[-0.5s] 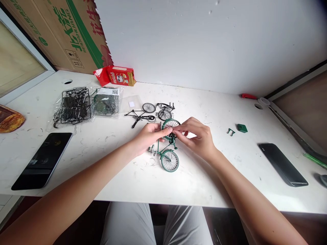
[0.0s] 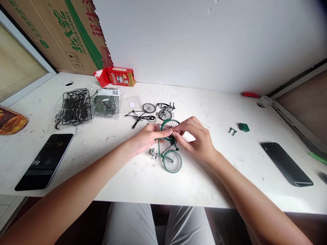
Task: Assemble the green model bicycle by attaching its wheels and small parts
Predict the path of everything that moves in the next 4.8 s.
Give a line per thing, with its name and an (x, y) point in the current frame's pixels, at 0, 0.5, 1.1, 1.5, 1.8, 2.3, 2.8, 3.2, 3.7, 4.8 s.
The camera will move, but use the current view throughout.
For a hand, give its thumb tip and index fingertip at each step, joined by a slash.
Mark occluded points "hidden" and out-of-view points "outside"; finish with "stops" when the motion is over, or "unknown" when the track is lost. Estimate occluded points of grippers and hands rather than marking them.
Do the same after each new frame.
right hand: (175, 135)/(171, 131) (176, 135)/(175, 125) (175, 135)/(176, 120) (173, 137)/(168, 127) (174, 134)/(169, 127) (176, 133)/(172, 131) (172, 139)/(172, 126) (172, 139)/(173, 129) (191, 127)/(174, 130) (175, 132)/(168, 127)

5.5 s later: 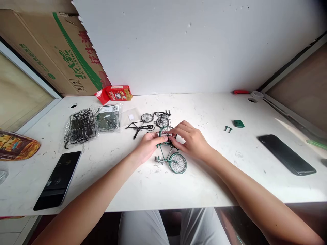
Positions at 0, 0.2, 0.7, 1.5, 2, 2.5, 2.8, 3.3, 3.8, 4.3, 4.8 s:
green model bicycle: (170, 150) (171, 150) (170, 148) (171, 152) (169, 155) (168, 156) (168, 156) (167, 156) (167, 158) (168, 158) (174, 141)
left hand: (169, 138)/(169, 136) (170, 139)/(169, 137) (170, 138)/(169, 138) (172, 140)/(169, 142) (173, 141)/(172, 141) (173, 143)/(171, 144) (174, 143)/(171, 143) (172, 143)/(170, 143) (175, 144)/(170, 145) (173, 144)/(170, 144) (164, 133)/(170, 134)
right hand: (171, 138)/(168, 135) (174, 137)/(170, 136) (174, 138)/(171, 134) (174, 139)/(172, 136) (174, 141)/(173, 138) (174, 142)/(174, 141) (175, 142)/(172, 140) (173, 141)/(173, 139) (174, 143)/(173, 141) (174, 142)/(174, 141) (180, 135)/(177, 133)

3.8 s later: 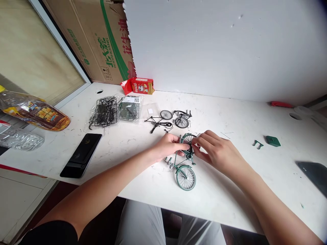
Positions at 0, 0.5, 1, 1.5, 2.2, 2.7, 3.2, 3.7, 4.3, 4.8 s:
green model bicycle: (184, 161) (185, 160) (197, 145) (196, 145) (194, 144) (195, 144) (194, 143) (194, 143) (195, 144) (197, 147)
left hand: (197, 148)/(189, 147) (194, 147)/(189, 147) (188, 134)/(193, 137) (192, 137)/(192, 135) (192, 137)/(191, 135) (192, 138)/(190, 136) (190, 137)/(188, 136) (190, 138)/(189, 137) (190, 141)/(191, 139) (192, 144)/(198, 129)
right hand: (194, 146)/(193, 144) (195, 146)/(195, 145) (203, 139)/(202, 137) (203, 141)/(203, 139) (203, 141)/(202, 139) (202, 141)/(202, 139) (202, 141)/(201, 139) stops

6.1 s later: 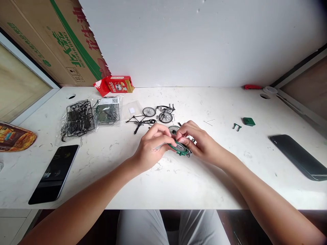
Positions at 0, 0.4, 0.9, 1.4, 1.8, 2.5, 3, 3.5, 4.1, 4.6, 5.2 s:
green model bicycle: (179, 143) (179, 145) (172, 125) (175, 129) (176, 130) (178, 131) (177, 131) (177, 131) (169, 128) (171, 128) (183, 118)
left hand: (175, 144)/(177, 146) (171, 144)/(177, 149) (169, 132)/(155, 130) (174, 141)/(160, 139) (175, 143)/(162, 140) (174, 146)/(177, 125) (172, 143)/(177, 128) (173, 145)/(175, 129) (158, 122)/(163, 124) (156, 124)/(162, 120) (164, 133)/(156, 114)
right hand: (180, 141)/(178, 142) (180, 143)/(178, 146) (176, 141)/(176, 146) (177, 132)/(176, 136) (177, 136)/(178, 138) (177, 141)/(178, 141) (178, 140)/(178, 140) (177, 140)/(176, 141) (173, 141)/(178, 126) (180, 131)/(172, 128) (186, 127)/(180, 123)

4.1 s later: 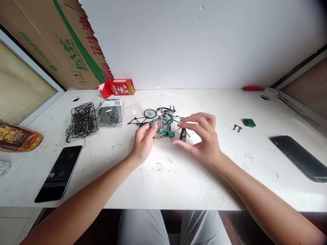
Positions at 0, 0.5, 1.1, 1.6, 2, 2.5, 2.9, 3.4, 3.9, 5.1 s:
green model bicycle: (169, 129) (171, 129) (183, 119) (180, 128) (179, 130) (172, 132) (176, 141) (172, 144) stops
small green U-shaped kickstand: (238, 128) (238, 128) (238, 128) (238, 128) (238, 128) (238, 128) (237, 126) (195, 117) (195, 122) (193, 126)
left hand: (159, 124)/(164, 125) (156, 125)/(162, 121) (165, 134)/(156, 116) (174, 119)/(172, 111) (175, 114)/(173, 116) (167, 113)/(167, 115) (180, 121)/(178, 123) (180, 124)/(179, 125) (179, 126)/(177, 126) (182, 126)/(181, 128)
right hand: (173, 142)/(178, 127) (181, 132)/(173, 129) (186, 128)/(180, 124) (182, 133)/(176, 135) (181, 135)/(175, 136) (207, 115)/(202, 115) (236, 128)/(232, 125) (196, 114)/(195, 115) (200, 121)/(197, 119) (196, 125)/(190, 127)

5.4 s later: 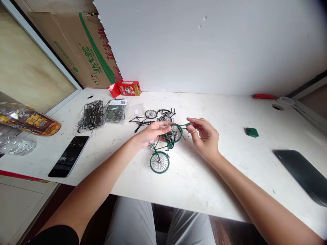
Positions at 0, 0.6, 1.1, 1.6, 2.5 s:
small green U-shaped kickstand: (186, 125) (189, 126) (188, 126) (185, 128) (180, 131)
right hand: (189, 127)/(187, 120) (194, 126)/(192, 124) (192, 125)/(191, 121) (189, 128)/(188, 126) (190, 132)/(181, 133)

